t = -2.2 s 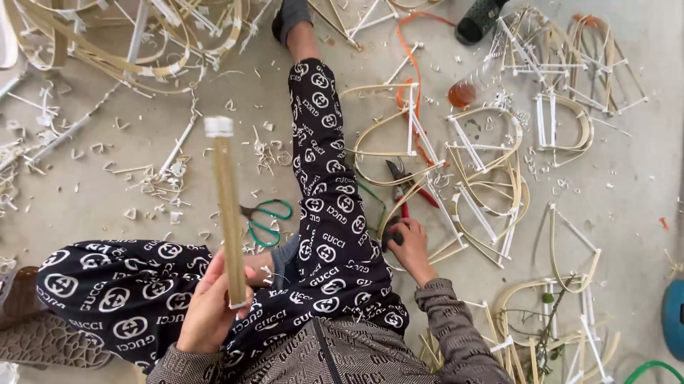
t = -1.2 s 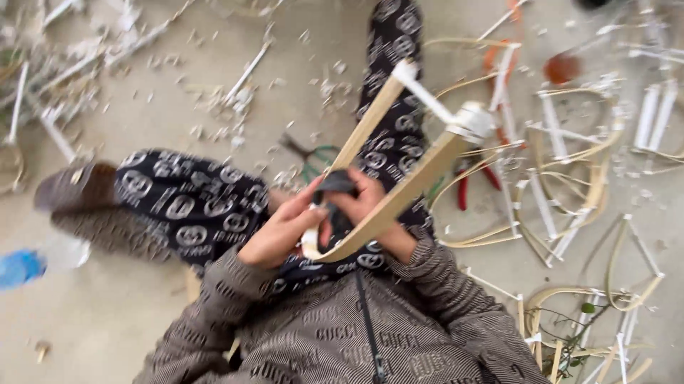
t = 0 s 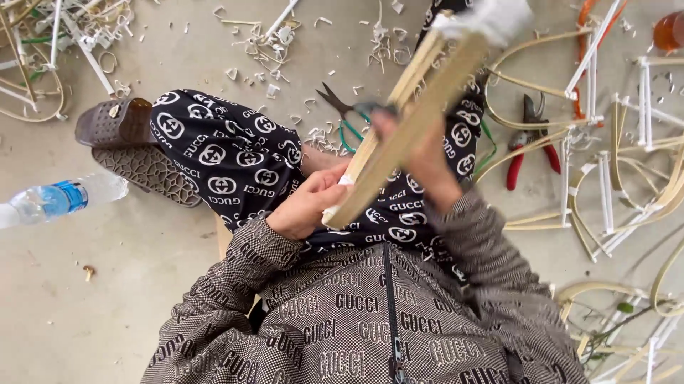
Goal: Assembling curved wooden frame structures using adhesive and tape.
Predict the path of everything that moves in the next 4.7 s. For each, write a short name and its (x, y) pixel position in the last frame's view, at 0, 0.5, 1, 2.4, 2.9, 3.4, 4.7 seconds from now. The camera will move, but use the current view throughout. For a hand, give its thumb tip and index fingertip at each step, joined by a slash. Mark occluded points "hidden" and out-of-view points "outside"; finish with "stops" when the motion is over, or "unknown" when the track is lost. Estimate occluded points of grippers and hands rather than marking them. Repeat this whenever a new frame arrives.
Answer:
curved bamboo frame with white taped crossbars: (411, 112) (399, 115) (404, 125) (380, 60) (445, 114) (459, 115) (435, 97)
dark grey cloth: (379, 112) (380, 91) (419, 50) (426, 133) (337, 139) (333, 137) (349, 116)
left hand: (350, 188)/(367, 168) (354, 190)/(369, 165) (351, 202)/(371, 183) (236, 83)/(285, 82) (300, 186)/(319, 183) (325, 191)/(332, 186) (330, 182)/(335, 183)
right hand: (377, 121)/(380, 119) (381, 105)/(383, 103) (408, 93)/(407, 91) (426, 105)/(419, 91) (348, 132)/(345, 122) (333, 127)/(323, 125) (351, 107)/(346, 104)

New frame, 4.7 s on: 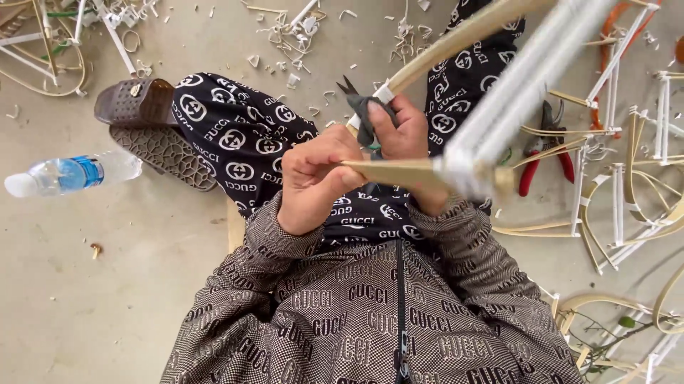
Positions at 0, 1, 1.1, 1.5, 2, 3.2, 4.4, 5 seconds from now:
curved bamboo frame with white taped crossbars: (460, 101) (452, 92) (448, 90) (424, 102) (401, 100) (338, 121) (448, 98) (382, 98)
dark grey cloth: (369, 115) (435, 63) (395, 109) (410, 94) (470, 103) hidden hidden hidden
left hand: (353, 176)/(355, 178) (371, 203)/(390, 217) (365, 201)/(382, 214) (352, 206)/(368, 221) (335, 153)/(335, 101) (317, 59)/(340, 36) (377, 200)/(369, 117) (328, 101)/(334, 78)
right hand: (372, 107)/(367, 104) (439, 56)/(447, 62) (403, 97)/(413, 96) (425, 84)/(423, 80) (482, 83)/(481, 81) (512, 196)/(518, 181) (438, 133)/(429, 115) (492, 126)/(466, 123)

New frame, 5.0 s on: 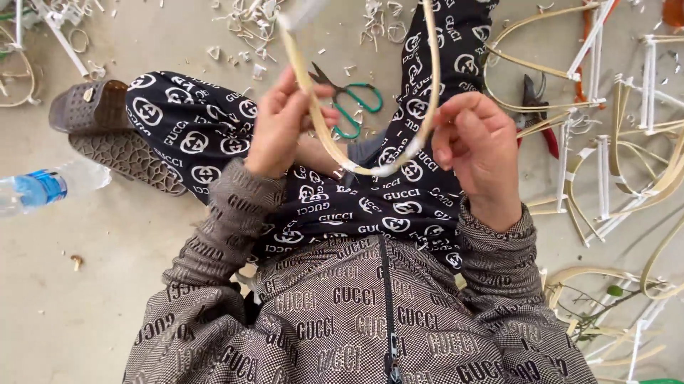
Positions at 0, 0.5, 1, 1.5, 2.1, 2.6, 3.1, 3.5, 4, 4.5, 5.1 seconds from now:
curved bamboo frame with white taped crossbars: (363, 85) (395, 75) hidden hidden hidden hidden hidden hidden hidden hidden hidden
curved bamboo frame with white taped crossbars: hidden hidden hidden (534, 47) (540, 32) (463, 69) (462, 102) (460, 101) (426, 79) (457, 85) (476, 85)
left hand: (306, 90)/(312, 66) (331, 84)/(341, 66) outside (189, 135)/(153, 97) (326, 119)/(317, 52) (307, 120)/(305, 70) (354, 155)/(362, 103) (359, 164)/(377, 130) (314, 146)/(319, 104) (335, 197)/(334, 156) (327, 181)/(326, 144)
right hand: (477, 111)/(450, 108) (476, 115)/(459, 112) (435, 142)/(461, 121) (536, 64)/(513, 67) (589, 68)/(560, 63) (555, 122)/(530, 111) (494, 226)/(502, 183) (494, 179)/(491, 168) (510, 102)/(491, 110) (473, 89)/(454, 83) (493, 90)/(474, 82)

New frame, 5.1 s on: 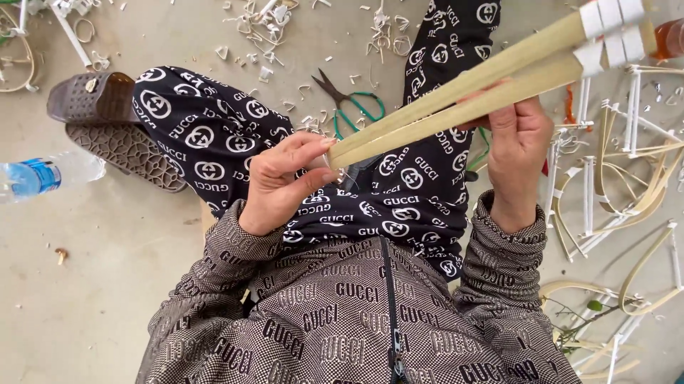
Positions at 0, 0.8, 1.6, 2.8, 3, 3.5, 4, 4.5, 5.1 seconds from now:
curved bamboo frame with white taped crossbars: (486, 91) (433, 96) (343, 108) (491, 137) (493, 140) (500, 140) (446, 183) (446, 112) (487, 144)
dark grey cloth: (472, 175) (472, 175) (481, 179) (389, 136) (429, 104) (454, 83) (440, 92) (401, 112) (366, 100)
left hand: (331, 178)/(332, 142) (335, 140)/(353, 130) (345, 152)/(365, 142) (372, 172)/(380, 137) (370, 182)/(359, 114) (372, 192)/(365, 122) (358, 123)/(393, 146) (294, 166)/(318, 158) (350, 201)/(355, 182)
right hand: (499, 95)/(479, 87) (543, 128)/(523, 117) (497, 182)/(507, 176) (372, 151)/(382, 129) (411, 112)/(414, 110) (430, 99)/(431, 101) (432, 92)/(433, 85) (397, 129)/(388, 109) (351, 111)/(346, 111)

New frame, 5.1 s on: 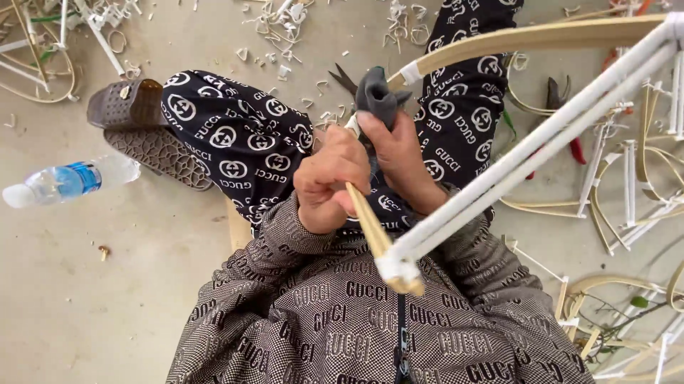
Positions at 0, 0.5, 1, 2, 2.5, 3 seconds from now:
curved bamboo frame with white taped crossbars: (502, 139) (476, 116) (427, 72) (439, 90) (402, 91) (384, 61)
dark grey cloth: (378, 98) (427, 84) (429, 85) (433, 88) (509, 89) (465, 115)
left hand: (353, 199)/(363, 181) (339, 188)/(358, 179) (362, 157)/(379, 129) (362, 186)/(382, 194) (320, 94)/(337, 98) (324, 69)/(341, 80)
right hand: (364, 110)/(360, 109) (406, 99)/(408, 91) (396, 100)/(396, 110) (422, 96)/(423, 90) (491, 91)/(476, 66) (443, 129)/(434, 109)

